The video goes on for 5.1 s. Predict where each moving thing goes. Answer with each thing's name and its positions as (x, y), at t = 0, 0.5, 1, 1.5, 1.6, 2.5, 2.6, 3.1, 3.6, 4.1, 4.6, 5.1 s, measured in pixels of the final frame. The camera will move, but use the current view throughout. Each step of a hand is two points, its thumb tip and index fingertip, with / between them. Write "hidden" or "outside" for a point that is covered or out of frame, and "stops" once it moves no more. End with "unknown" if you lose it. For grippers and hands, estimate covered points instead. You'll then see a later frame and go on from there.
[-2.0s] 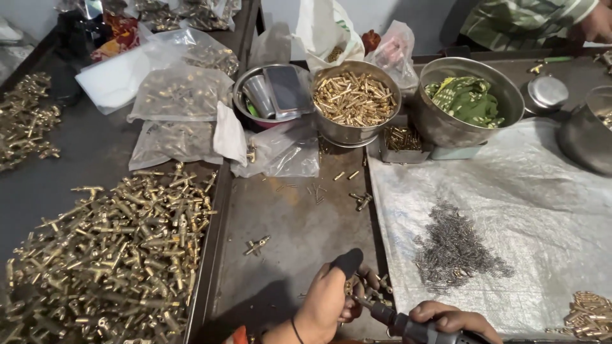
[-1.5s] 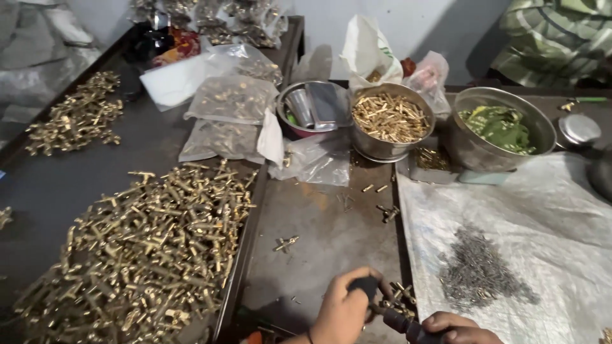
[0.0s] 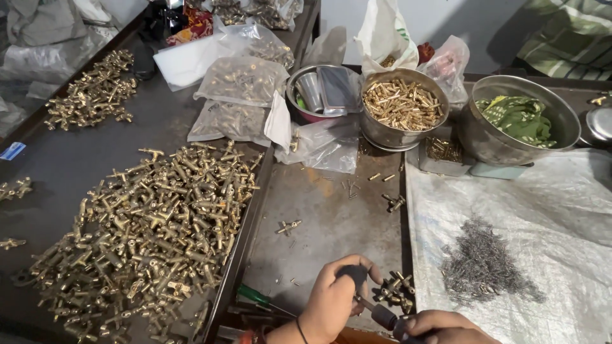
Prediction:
black electric screwdriver: (406, 331) (501, 339) outside (455, 333) (447, 334) outside outside outside outside (447, 340) outside outside
brass valve fittings: hidden hidden (397, 278) (378, 284) (377, 285) (369, 313) (367, 307) hidden hidden hidden hidden hidden
brass valve fittings: hidden hidden hidden hidden hidden (410, 282) (410, 282) (401, 283) (365, 259) (381, 285) (382, 296) (380, 307)
left hand: (357, 276)/(375, 281) (256, 206)/(253, 192) (378, 292)/(389, 273) (391, 264)/(394, 276) (388, 265)/(392, 284) (380, 291)/(395, 304) (373, 289)/(386, 296) (379, 278)/(393, 256) (364, 250)/(370, 247) (387, 266)/(394, 284) (390, 275)/(401, 296) (385, 285)/(399, 303)
right hand: outside/(436, 341) outside/(488, 328) outside/(483, 339) (487, 343)/(470, 323) (491, 342)/(464, 322) outside outside outside outside/(472, 337) outside/(473, 333) outside outside

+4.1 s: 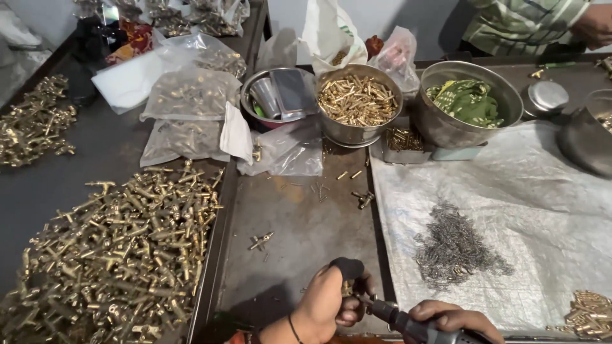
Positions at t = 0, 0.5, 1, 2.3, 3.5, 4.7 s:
black electric screwdriver: (421, 330) (421, 340) (408, 343) (442, 338) (410, 343) (389, 339)
brass valve fittings: (351, 289) (353, 301) (353, 311) hidden hidden hidden
brass valve fittings: (379, 305) (379, 305) (379, 305) (384, 316) (332, 306) (324, 305)
left hand: (356, 267)/(364, 284) (358, 277)/(371, 297) (356, 287)/(371, 303) (381, 328)/(391, 328) (333, 276)/(349, 305) (332, 284)/(347, 303)
right hand: (462, 333)/(444, 318) outside/(445, 334) outside outside/(455, 328) (469, 334)/(428, 332) outside

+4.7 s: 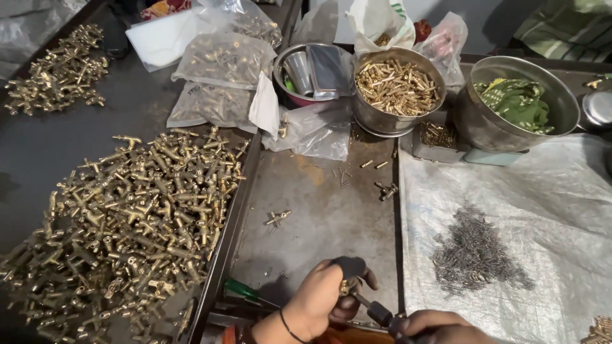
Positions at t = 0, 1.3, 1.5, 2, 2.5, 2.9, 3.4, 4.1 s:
black electric screwdriver: (404, 329) (450, 306) (452, 308) (455, 317) (454, 321) (454, 317) (452, 320) (423, 328)
brass valve fittings: (347, 286) (349, 270) (350, 278) (348, 285) (350, 289) (348, 284) (347, 287) (351, 292)
left hand: (357, 267)/(371, 288) (348, 251)/(361, 257) (351, 258)/(366, 262) (347, 262)/(362, 270) (347, 268)/(365, 272) (345, 262)/(363, 266) (350, 261)/(367, 271) (355, 268)/(372, 282)
right hand: outside (465, 299)/(452, 285) (469, 310)/(447, 288) (477, 318)/(457, 297) (477, 319)/(451, 301) (477, 314)/(454, 298) (483, 317)/(452, 300) (464, 335)/(447, 322)

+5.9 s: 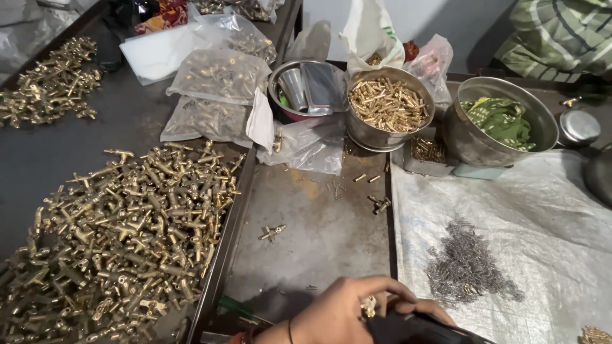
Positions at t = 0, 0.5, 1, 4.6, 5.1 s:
black electric screwdriver: (426, 330) (436, 321) (433, 326) hidden (410, 331)
brass valve fittings: (368, 307) hidden hidden hidden (340, 285)
left hand: (394, 327)/(409, 297) (401, 318)/(399, 299) (378, 315)/(392, 295) (381, 306)/(387, 288) (350, 264)/(363, 285)

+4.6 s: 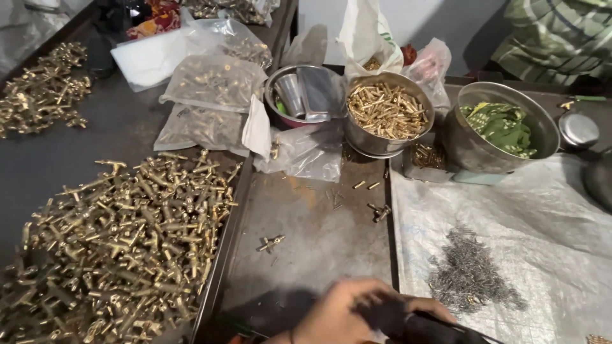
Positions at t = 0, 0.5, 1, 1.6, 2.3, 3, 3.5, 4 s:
black electric screwdriver: hidden (421, 342) outside (414, 343) (412, 341) (398, 340) (400, 339) (390, 334)
brass valve fittings: hidden (349, 296) (347, 295) (343, 299) (340, 298) (342, 305) (210, 213) hidden
left hand: (393, 320)/(398, 301) (359, 274)/(373, 296) (349, 264)/(374, 291) (349, 269)/(371, 286) (345, 267)/(367, 286) (347, 283)/(367, 290) (230, 235)/(224, 204) (265, 251)/(265, 243)

